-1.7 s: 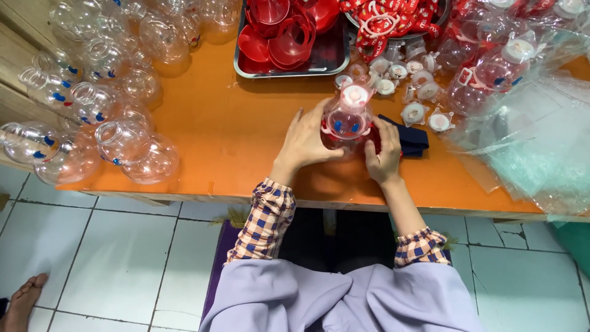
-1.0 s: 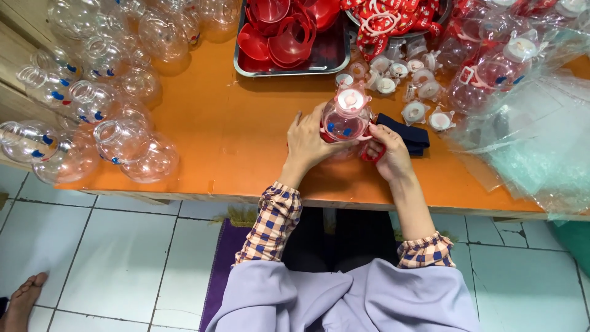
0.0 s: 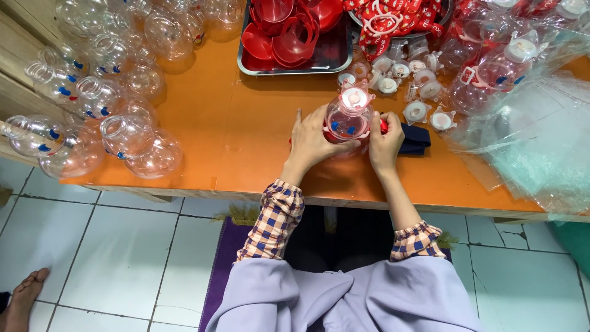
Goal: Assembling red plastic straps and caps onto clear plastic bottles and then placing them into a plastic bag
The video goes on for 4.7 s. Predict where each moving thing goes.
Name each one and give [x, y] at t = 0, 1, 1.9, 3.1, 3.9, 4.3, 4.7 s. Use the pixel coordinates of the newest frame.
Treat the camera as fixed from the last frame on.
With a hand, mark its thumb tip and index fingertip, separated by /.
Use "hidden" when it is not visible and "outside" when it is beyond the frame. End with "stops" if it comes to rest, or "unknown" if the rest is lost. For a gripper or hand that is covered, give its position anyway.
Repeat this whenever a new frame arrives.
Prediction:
clear snowman bottle with pink cap and red strap: [349, 123] [295, 86] [290, 80] stops
small white and pink cap: hidden [351, 107] [383, 83] hidden hidden hidden hidden
left hand: [359, 145]/[337, 108] [312, 117]/[270, 70] [311, 117]/[265, 80] [307, 116]/[262, 84] stops
right hand: [375, 113]/[376, 125] [356, 136]/[368, 116] [365, 96]/[368, 94] [450, 148]/[457, 137] [441, 140]/[447, 139] [491, 141]/[509, 125] [489, 140]/[500, 119]

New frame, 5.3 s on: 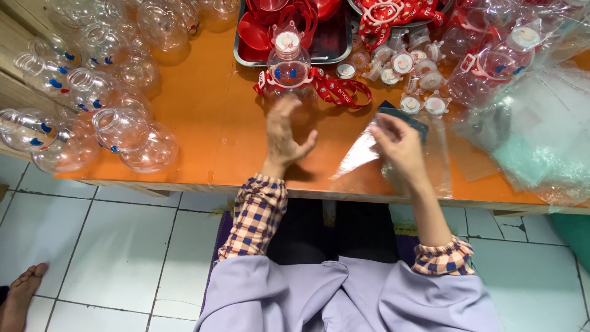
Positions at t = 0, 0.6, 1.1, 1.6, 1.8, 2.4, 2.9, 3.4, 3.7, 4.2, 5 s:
clear plastic bag: [396, 157] [358, 151] [353, 151] [338, 147] [324, 148] [326, 148] [325, 152] stops
folded navy cloth: [406, 123] [406, 123] [406, 123] [392, 123] [391, 124] [423, 69] [421, 84] stops
left hand: [318, 134]/[300, 102] [317, 140]/[317, 131] [310, 143]/[311, 135] [292, 140]/[293, 132] [280, 140]/[281, 133] [280, 140]/[282, 137] [282, 144]/[279, 134] [282, 140]/[251, 111] [345, 157]/[327, 128] [340, 158]/[320, 131] [340, 159]/[320, 131]
right hand: [365, 131]/[373, 115] [448, 101]/[448, 84] [488, 106]/[497, 93] [396, 126]/[395, 123] [391, 142]/[394, 117] [435, 78]/[437, 63] [371, 137]/[375, 125] [355, 156]/[362, 136] [359, 150]/[365, 137] [391, 137]/[385, 136] [382, 112]/[385, 114]

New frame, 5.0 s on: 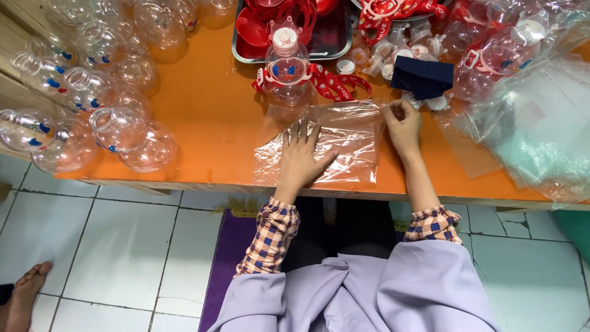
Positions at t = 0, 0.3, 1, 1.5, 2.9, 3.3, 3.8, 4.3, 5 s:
clear snowman bottle with pink cap and red strap: [287, 69] [287, 69] [287, 69] [287, 69] [286, 71] [286, 70] [287, 68] [311, 72] [308, 71]
clear plastic bag: [320, 146] [319, 147] [321, 143] [321, 145] [297, 144] stops
left hand: [338, 154]/[318, 126] [338, 153]/[318, 127] [336, 153]/[317, 125] [338, 153]/[317, 127] [310, 87]/[267, 76] [310, 96]/[275, 77] [315, 95]/[262, 72] [322, 111]/[289, 75] [309, 104]/[291, 78]
right hand: [381, 107]/[384, 108] [374, 120]/[387, 115] [381, 148]/[401, 117] [367, 168]/[380, 131] [353, 162]/[355, 131] [349, 161]/[350, 142] [351, 161]/[351, 144] [330, 132]/[351, 85] [317, 136]/[341, 113]

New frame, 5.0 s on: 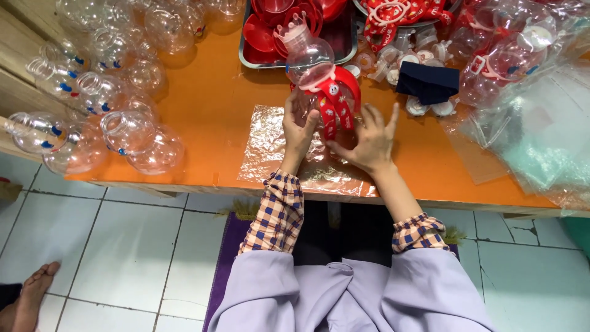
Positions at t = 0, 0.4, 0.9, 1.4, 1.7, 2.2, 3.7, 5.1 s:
clear snowman bottle with pink cap and red strap: [315, 78] [320, 82] [309, 86] [331, 95] [330, 100] [339, 108] [323, 101] [340, 109]
left hand: [316, 112]/[299, 86] [319, 118]/[307, 97] [294, 113]/[291, 89] [320, 122]/[307, 87] [321, 126]/[312, 93] [324, 127]/[320, 98] [333, 120]/[304, 90] [349, 135]/[323, 95]
right hand: [324, 143]/[348, 121] [369, 129]/[368, 117] [404, 131]/[418, 137] [429, 116]/[432, 117] [414, 118]/[411, 115] [380, 127]/[366, 123] [427, 121]/[428, 113] [405, 123]/[410, 115]

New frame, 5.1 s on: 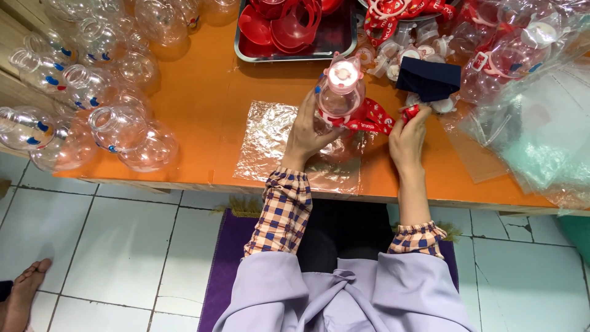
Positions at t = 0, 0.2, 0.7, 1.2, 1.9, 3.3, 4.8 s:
clear snowman bottle with pink cap and red strap: [338, 104] [329, 106] [335, 109] [330, 97] [340, 100] [339, 101] [332, 94]
left hand: [347, 131]/[321, 89] [334, 133]/[316, 93] [336, 135]/[316, 94] [333, 120]/[307, 87] [343, 128]/[317, 90] [344, 128]/[318, 91] [339, 119]/[307, 87]
right hand: [404, 119]/[410, 112] [389, 129]/[397, 114] [409, 122]/[404, 115] [388, 123]/[388, 130] [411, 109]/[401, 132] [395, 112]/[395, 107] [378, 106]/[373, 95]

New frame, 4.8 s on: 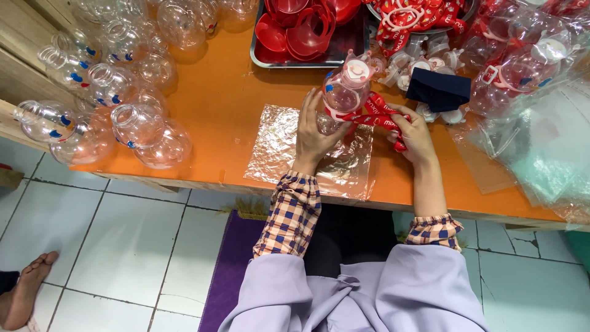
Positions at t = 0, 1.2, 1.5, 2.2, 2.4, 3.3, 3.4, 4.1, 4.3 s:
clear snowman bottle with pink cap and red strap: [345, 100] [347, 100] [349, 101] [355, 106] [356, 107] [355, 104] [358, 105] [363, 106] [384, 112]
left hand: [351, 124]/[321, 93] [354, 127]/[325, 93] [354, 128]/[326, 93] [360, 135]/[335, 97] [361, 136]/[336, 98] [361, 126]/[335, 96] [362, 127]/[336, 96] [359, 126]/[345, 99] [366, 138]/[351, 104]
right hand: [389, 114]/[385, 103] [402, 96]/[386, 101] [395, 103]/[390, 116] [391, 95]/[399, 95] [389, 90]/[385, 75] [388, 82]/[378, 75] [365, 89]/[385, 71] [367, 99]/[391, 80] [419, 102]/[424, 92]

